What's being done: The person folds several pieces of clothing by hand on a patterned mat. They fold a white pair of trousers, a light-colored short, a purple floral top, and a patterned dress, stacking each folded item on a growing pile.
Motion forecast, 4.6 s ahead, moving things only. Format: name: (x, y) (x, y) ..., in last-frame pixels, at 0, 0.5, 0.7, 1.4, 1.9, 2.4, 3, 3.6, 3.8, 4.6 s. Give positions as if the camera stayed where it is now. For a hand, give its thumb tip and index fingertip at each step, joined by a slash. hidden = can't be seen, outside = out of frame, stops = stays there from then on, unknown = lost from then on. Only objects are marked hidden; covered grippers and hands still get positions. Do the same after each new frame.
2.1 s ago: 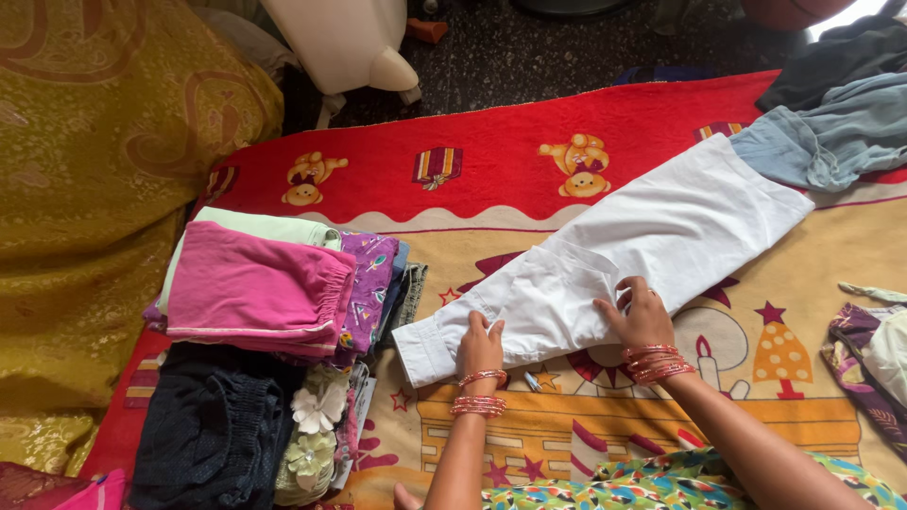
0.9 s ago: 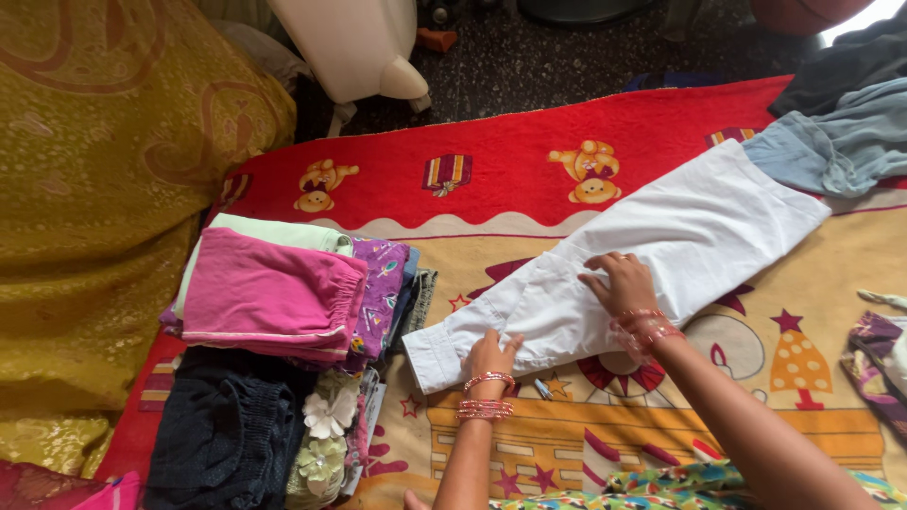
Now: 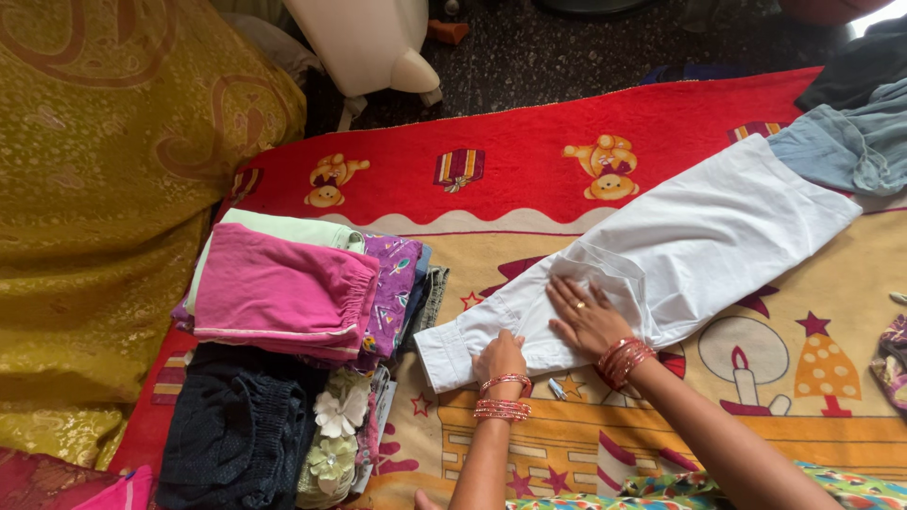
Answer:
left hand: (519, 335)/(510, 345) (517, 333)/(508, 338) (496, 335)/(487, 335) (476, 340)/(441, 324) (460, 303)/(442, 277) (572, 340)/(558, 299) (572, 379)/(564, 326) (562, 369)/(549, 330) (581, 369)/(544, 316) (583, 355)/(527, 301)
right hand: (552, 320)/(550, 284) (569, 307)/(582, 265) (545, 375)/(548, 321) (549, 380)/(548, 328) (548, 382)/(542, 336) (573, 349)/(550, 342) (573, 328)/(570, 326) (601, 304)/(636, 291) (606, 291)/(606, 286) (571, 312)/(573, 307)

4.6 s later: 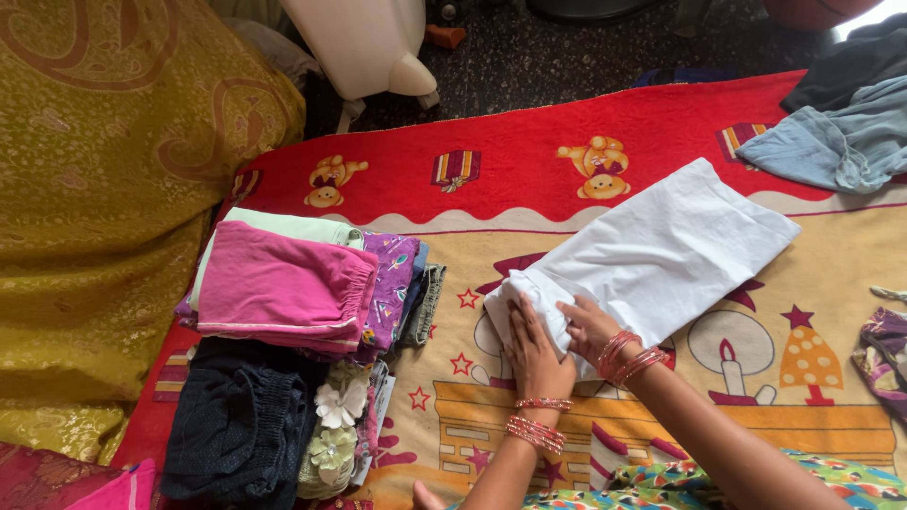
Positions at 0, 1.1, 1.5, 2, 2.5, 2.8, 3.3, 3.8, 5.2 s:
white trousers: (642, 265) (647, 266) (648, 266) (649, 267) (650, 265) (646, 269) (642, 274) (640, 270) (591, 315)
left hand: (573, 345)/(518, 292) (589, 351)/(574, 309) (589, 354)/(576, 317) (574, 366)/(559, 338) (579, 359)/(568, 325) (573, 376)/(557, 350) (549, 393)/(547, 378) (543, 338)/(517, 336) (495, 356)/(439, 335)
right hand: (562, 305)/(564, 301) (593, 293)/(600, 277) (608, 289)/(616, 275) (533, 324)/(528, 289) (552, 290)/(580, 252) (566, 312)/(589, 268) (588, 352)/(597, 305) (569, 411)/(568, 333) (542, 375)/(535, 333)

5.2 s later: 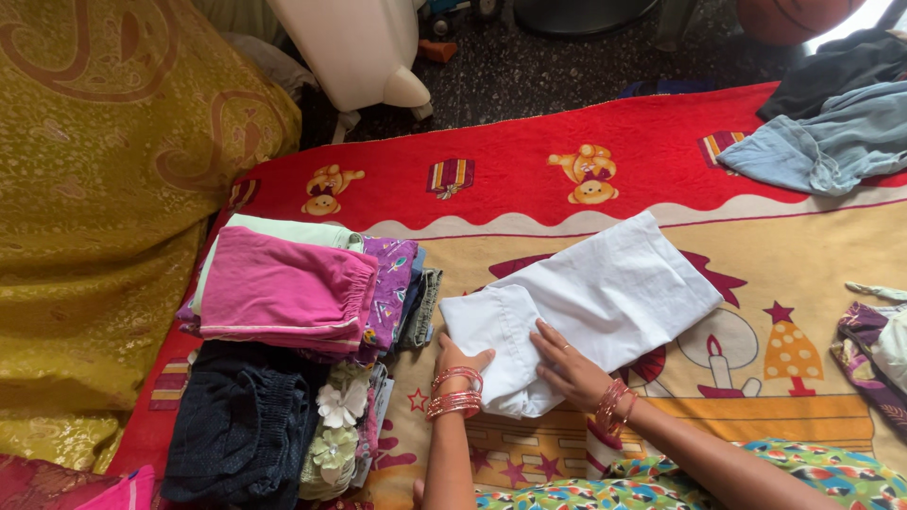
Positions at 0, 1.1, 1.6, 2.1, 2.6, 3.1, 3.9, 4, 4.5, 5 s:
left hand: (494, 354)/(438, 335) (532, 339)/(476, 315) (527, 346)/(495, 314) (532, 352)/(498, 313) (526, 353)/(488, 326) (521, 370)/(474, 349) (535, 328)/(502, 300) (550, 321)/(516, 297) (619, 380)/(621, 332) (580, 378)/(599, 328)
right hand: (540, 370)/(532, 330) (568, 330)/(572, 312) (543, 344)/(533, 308) (507, 312)/(516, 274) (532, 339)/(545, 296) (556, 368)/(560, 327) (541, 372)/(527, 356) (544, 365)/(530, 358) (630, 308)/(611, 309) (631, 326)/(644, 332)

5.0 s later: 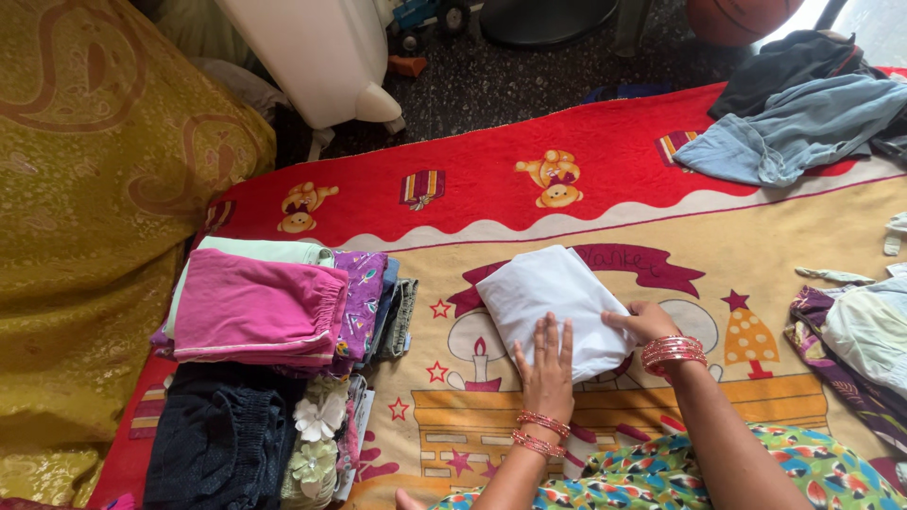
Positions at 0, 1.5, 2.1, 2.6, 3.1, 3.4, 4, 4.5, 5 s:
left hand: (555, 369)/(569, 320) (605, 395)/(563, 329) (595, 376)/(569, 332) (604, 338)/(574, 309) (586, 300)/(551, 275) (549, 290)/(516, 269) (569, 339)/(528, 295) (579, 393)/(534, 328) (572, 396)/(531, 338)
right hand: (603, 317)/(618, 323) (553, 277)/(584, 244) (581, 328)/(605, 291) (601, 331)/(605, 293) (588, 327)/(603, 291) (580, 326)/(602, 290) (578, 329)/(600, 293) (579, 325)/(602, 290) (520, 346)/(516, 308)

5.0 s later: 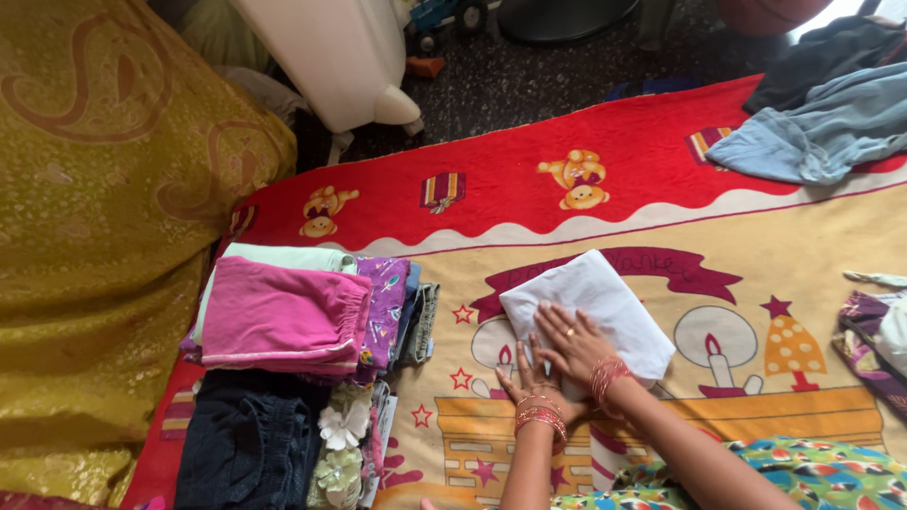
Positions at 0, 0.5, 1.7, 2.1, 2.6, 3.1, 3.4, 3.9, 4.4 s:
white trousers: (587, 324) (589, 324) (584, 325) (581, 326) (581, 311) (586, 305) (583, 310) (611, 310) (612, 335)
left hand: (598, 405)/(554, 344) (605, 402)/(560, 335) (557, 346)/(520, 333) (579, 343)/(566, 345) (565, 334)/(573, 325) (562, 325)/(578, 321) (576, 335)/(578, 326) (609, 386)/(605, 356) (529, 334)/(561, 322)
right hand: (543, 353)/(539, 314) (554, 292)/(571, 255) (612, 334)/(633, 297) (610, 329)/(630, 296) (632, 299)/(644, 281) (611, 321)/(590, 382) (635, 304)/(619, 313) (647, 292)/(655, 271) (667, 301)/(650, 295)

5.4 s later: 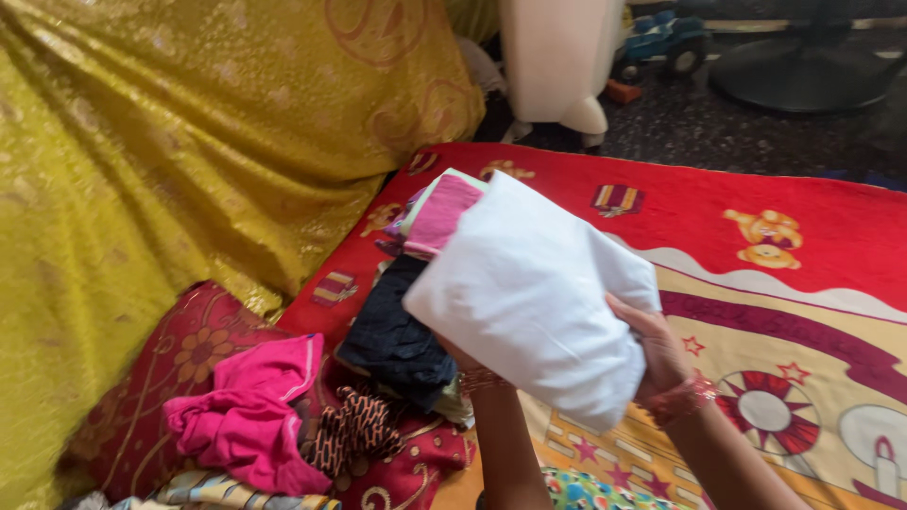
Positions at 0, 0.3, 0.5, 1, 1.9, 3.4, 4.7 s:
white trousers: (536, 297) (429, 289) (394, 295) (406, 318) (401, 308) (404, 317) (405, 325)
left hand: (425, 299)/(477, 254) (336, 349)/(374, 280) (322, 376)/(352, 311) (364, 334)/(348, 326) (398, 308)/(360, 294) (428, 329)/(402, 305) (423, 319)/(389, 307)
right hand: (609, 300)/(588, 292) (497, 288)/(490, 271) (458, 295)/(472, 261) (457, 316)/(477, 289) (440, 301)/(453, 260) (415, 304)/(408, 280) (474, 349)/(476, 309)

